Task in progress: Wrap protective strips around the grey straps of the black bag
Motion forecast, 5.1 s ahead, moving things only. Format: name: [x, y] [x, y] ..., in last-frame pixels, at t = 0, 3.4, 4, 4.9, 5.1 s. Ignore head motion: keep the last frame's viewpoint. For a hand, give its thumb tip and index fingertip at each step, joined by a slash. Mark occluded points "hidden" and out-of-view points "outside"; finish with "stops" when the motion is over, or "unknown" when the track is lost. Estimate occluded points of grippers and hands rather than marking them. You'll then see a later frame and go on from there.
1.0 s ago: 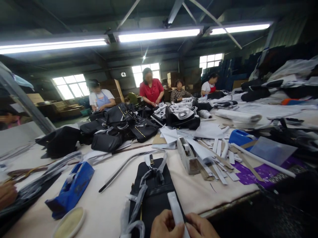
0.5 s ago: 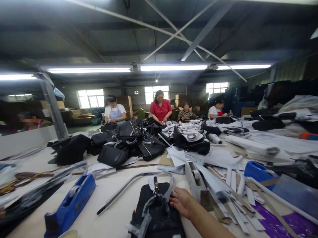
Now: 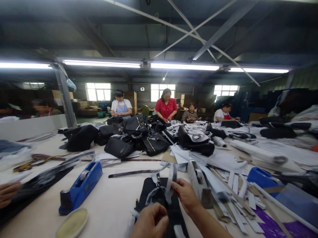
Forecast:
grey bag strap in translucent sleeve: [172, 180] [176, 176] [177, 184] [181, 186] [180, 198]
left hand: [166, 221]/[168, 222] [192, 191]/[193, 200] [189, 194]/[193, 199] [154, 150]/[160, 149] [179, 190]/[192, 202]
right hand: [171, 183]/[171, 186] [192, 215]/[185, 231] [193, 213]/[189, 233] unknown

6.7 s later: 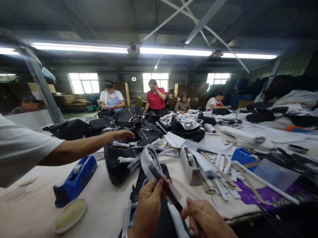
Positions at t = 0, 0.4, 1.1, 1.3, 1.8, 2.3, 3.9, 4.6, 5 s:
grey bag strap in translucent sleeve: [157, 171] [160, 171] [166, 176] [168, 177] [169, 174] [168, 173] [165, 180] [166, 181] [175, 187]
white protective strip: [177, 220] [180, 225] [182, 233] [182, 233] [181, 232] [179, 227] [175, 227] stops
left hand: [164, 179]/[167, 179] [174, 191]/[177, 188] [177, 192]/[181, 196] [178, 193]/[181, 199] [176, 191]/[179, 195] [176, 192]/[179, 195] [175, 205]/[175, 211] [167, 203]/[168, 211] [173, 225]/[180, 224]
right hand: [186, 196]/[182, 217] [178, 201]/[170, 192] [181, 200]/[177, 205] [181, 203]/[179, 212] [181, 201]/[179, 198] [172, 203]/[174, 211] [173, 216]/[172, 219] [175, 215]/[172, 220] [176, 213]/[173, 216]

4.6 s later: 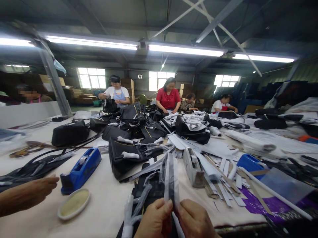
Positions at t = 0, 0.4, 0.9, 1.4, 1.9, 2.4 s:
grey bag strap in translucent sleeve: [171, 180] [180, 187] [179, 187] [174, 195] [179, 202] [171, 194]
white protective strip: [178, 226] [180, 226] [172, 202] [180, 232] [173, 209] [167, 198]
left hand: [172, 202]/[172, 211] [178, 225]/[184, 225] [176, 212]/[178, 226] [179, 215]/[180, 226] [180, 225]/[186, 227] [173, 204]/[174, 214]
right hand: [179, 216]/[175, 220] [183, 214]/[178, 217] [180, 221]/[173, 218] [175, 224]/[175, 229] [186, 214]/[184, 227] [175, 215]/[176, 222]

